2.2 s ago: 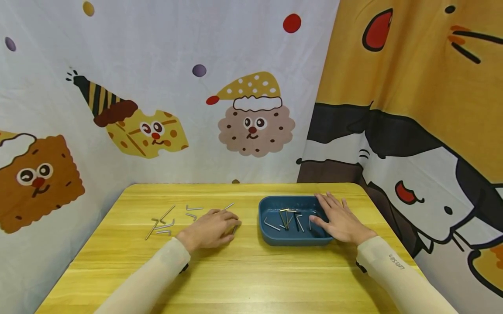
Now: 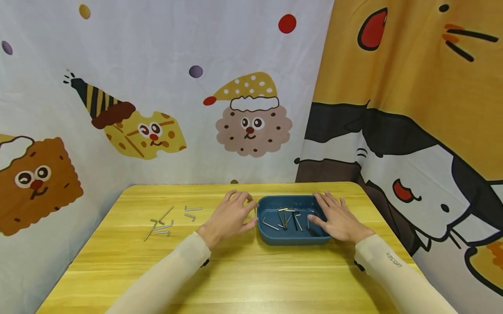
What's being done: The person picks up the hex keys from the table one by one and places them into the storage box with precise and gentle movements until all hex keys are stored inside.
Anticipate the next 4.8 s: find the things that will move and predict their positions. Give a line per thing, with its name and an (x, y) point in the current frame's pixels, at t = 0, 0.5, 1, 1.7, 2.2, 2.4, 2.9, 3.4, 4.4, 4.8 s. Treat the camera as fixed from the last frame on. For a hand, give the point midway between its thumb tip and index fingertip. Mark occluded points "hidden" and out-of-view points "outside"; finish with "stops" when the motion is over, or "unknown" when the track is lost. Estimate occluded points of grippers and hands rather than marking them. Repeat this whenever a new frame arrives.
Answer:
small silver hex key: (255, 212) (267, 212) (287, 211) (303, 213) (306, 220) stops
left hand: (258, 213) (272, 212) (291, 212) (306, 214) (307, 215) (303, 216) (286, 214) (263, 207) (233, 211) (226, 212)

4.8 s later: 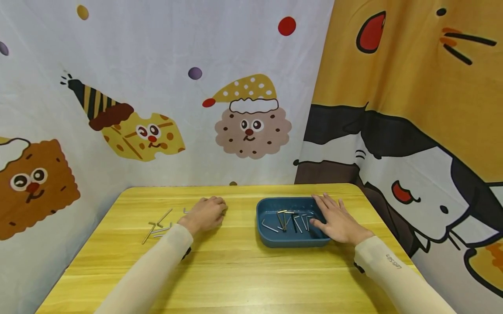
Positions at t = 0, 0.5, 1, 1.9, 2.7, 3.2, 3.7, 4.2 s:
small silver hex key: hidden (225, 213) (226, 213) hidden (236, 207) (248, 206) (259, 208) (272, 208)
left hand: (225, 215) (224, 215) (227, 214) (230, 213) (238, 208) (251, 207) (262, 207) (276, 208)

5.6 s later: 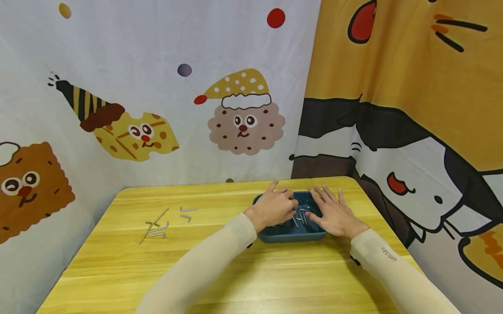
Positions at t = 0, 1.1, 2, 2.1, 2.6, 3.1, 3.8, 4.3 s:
left hand: (296, 212) (240, 214) (191, 218) (189, 219) (189, 221) (188, 222) (186, 224) (190, 217)

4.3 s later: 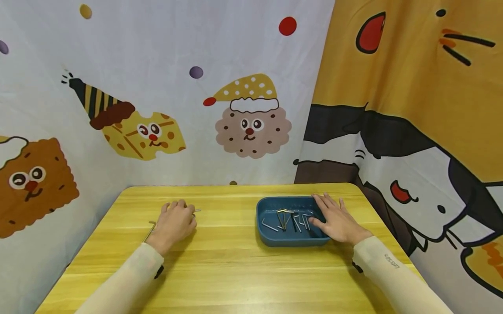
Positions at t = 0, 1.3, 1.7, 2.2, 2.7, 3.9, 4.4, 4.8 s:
short silver hex key: hidden (218, 209) (229, 209) (245, 211) (258, 212) (270, 214) (275, 214) (275, 218)
left hand: (194, 218) (219, 211) (229, 212) (246, 214) (259, 215) (271, 217) (275, 216) (277, 215)

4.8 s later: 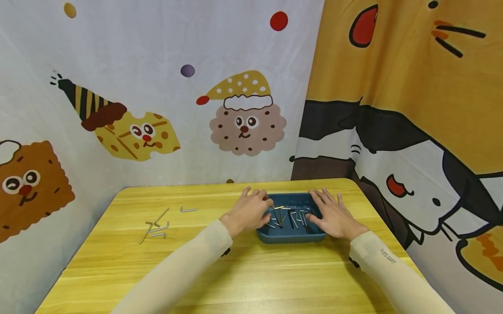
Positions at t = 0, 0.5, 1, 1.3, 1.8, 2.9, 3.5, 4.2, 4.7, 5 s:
left hand: (273, 212) (257, 212) (235, 213) (214, 216) (180, 225) (159, 239) (161, 238) (164, 238) (173, 230) (180, 227)

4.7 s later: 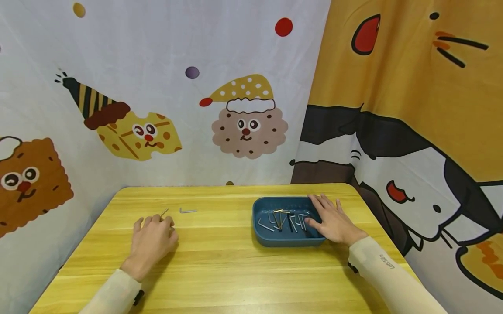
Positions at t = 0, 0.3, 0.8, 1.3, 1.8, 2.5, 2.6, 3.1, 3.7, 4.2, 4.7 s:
silver hex key: hidden hidden hidden (206, 220) (225, 217) (251, 215) (254, 215) (262, 217) (264, 224) (266, 231) (263, 230)
left hand: (172, 231) (180, 228) (190, 223) (205, 221) (226, 218) (252, 217) (254, 216) (264, 221) (268, 229) (270, 230) (257, 220)

